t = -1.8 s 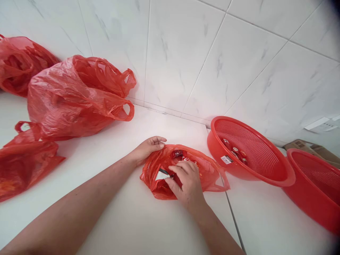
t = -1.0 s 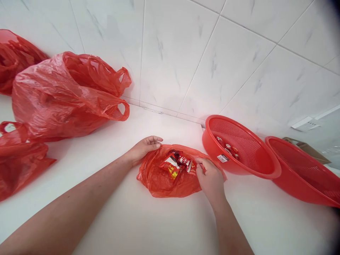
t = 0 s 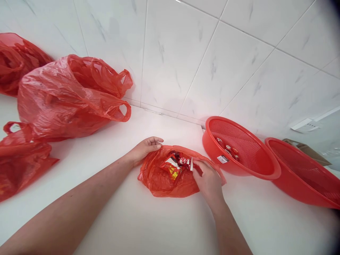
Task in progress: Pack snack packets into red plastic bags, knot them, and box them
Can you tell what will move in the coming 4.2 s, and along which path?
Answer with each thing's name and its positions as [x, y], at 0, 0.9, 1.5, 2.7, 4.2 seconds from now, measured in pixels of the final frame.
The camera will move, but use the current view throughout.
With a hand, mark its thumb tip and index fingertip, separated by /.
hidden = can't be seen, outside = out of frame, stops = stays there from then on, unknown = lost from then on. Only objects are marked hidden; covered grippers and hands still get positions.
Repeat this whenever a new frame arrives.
small orange-red snack packet: hidden [184, 162] hidden [186, 166] [181, 174]
right hand: [196, 169]/[193, 161] [190, 168]/[186, 160] [180, 170]/[170, 165] [186, 167]/[185, 160] [190, 181]/[189, 182]

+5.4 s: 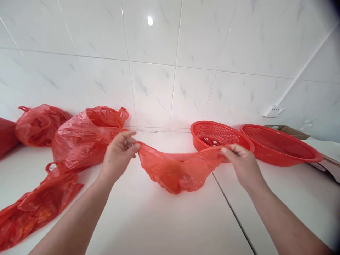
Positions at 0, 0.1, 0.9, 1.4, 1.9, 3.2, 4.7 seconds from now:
red plastic bag of snacks: [178, 170] [177, 166] [173, 174] [174, 176] [172, 178] [179, 175] [40, 208]
flat red plastic bag of snacks: [40, 207] [40, 207] [40, 207] [40, 207] [40, 207] [40, 207] [31, 221]
left hand: [141, 146]/[136, 135] [140, 127]/[134, 116] [172, 137]/[173, 130] [168, 151]/[172, 153] [167, 151]/[167, 156] [173, 178]/[170, 156] [31, 215]/[30, 205]
right hand: [223, 150]/[223, 153] [230, 135]/[229, 137] [168, 148]/[164, 141] [175, 144]/[173, 152] [173, 153]/[170, 150] unknown

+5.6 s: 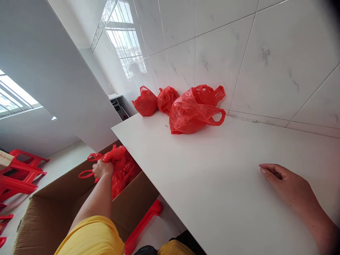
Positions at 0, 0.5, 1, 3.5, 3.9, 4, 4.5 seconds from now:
red plastic bag of snacks: [110, 157] [125, 167] hidden hidden hidden hidden hidden
flat red plastic bag of snacks: [104, 164] [118, 174] hidden hidden hidden hidden hidden
large red bag stuffed with bags: [194, 111] [194, 111] [194, 111] hidden [208, 123] [205, 123] [193, 112]
thin red plastic bag: hidden hidden hidden hidden [239, 144] [242, 142] [272, 138]
right hand: [264, 172]/[261, 169] [263, 171]/[259, 169] [267, 170]/[259, 168] [259, 162]/[256, 154] [229, 138]/[230, 137] [234, 137]/[231, 139] [296, 144]/[296, 143]

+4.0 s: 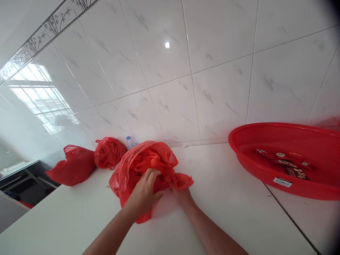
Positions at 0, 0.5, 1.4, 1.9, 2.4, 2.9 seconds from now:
large red bag stuffed with bags: [139, 176] [132, 162] [130, 165] stops
thin red plastic bag: [175, 180] [193, 165] [203, 165] [203, 170] [198, 161] [205, 173]
crumpled empty red plastic bag: hidden [184, 152] [197, 154] [197, 159] [165, 139] [164, 144]
left hand: [161, 191]/[163, 173] [146, 167]/[143, 152] [189, 161]/[182, 153] [187, 162]/[188, 162] [169, 150]/[159, 146] [198, 180]/[195, 173]
right hand: [168, 179]/[168, 181] [204, 165]/[205, 163] [212, 181]/[211, 174] [217, 177]/[218, 171] [223, 172]/[224, 169] [201, 205]/[190, 199]

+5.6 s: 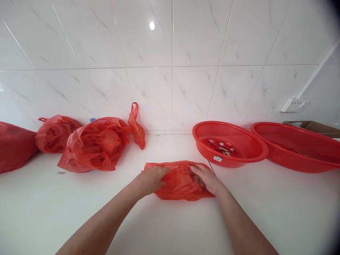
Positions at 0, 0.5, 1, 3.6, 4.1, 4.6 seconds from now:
thin red plastic bag: [178, 181] [180, 183] [178, 177] hidden hidden [167, 164]
handful of red snack packets: [223, 147] [223, 147] [223, 147] [265, 202] [258, 206] [235, 156]
left hand: [166, 184]/[172, 177] [170, 200]/[176, 195] [158, 165]/[156, 165] unknown
right hand: [191, 167]/[187, 167] [197, 162]/[192, 170] [186, 178]/[182, 171] [281, 207]/[275, 197] [250, 210]/[245, 189] [221, 158]/[217, 155]

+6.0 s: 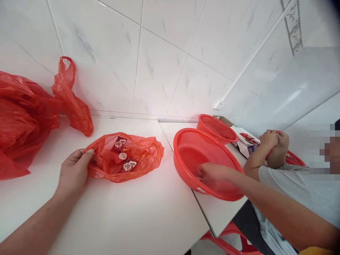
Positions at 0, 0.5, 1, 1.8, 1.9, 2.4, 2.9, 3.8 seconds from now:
thin red plastic bag: [125, 157] [128, 157] [128, 158] [126, 158] [125, 157] [126, 159] [125, 156] [141, 143]
red plastic colander with label: [208, 164] [208, 164] [208, 164] [214, 168] [217, 168] [227, 168] [218, 163] [218, 163]
small red snack packets: hidden hidden [177, 146] [125, 153] [125, 153] [125, 153] [125, 153] hidden
left hand: [94, 150]/[94, 155] [94, 151]/[94, 156] [92, 151]/[94, 157] [93, 151]/[93, 156] [93, 151]/[93, 156] [93, 151]/[94, 157] [103, 158]/[94, 145] [95, 103]/[75, 84]

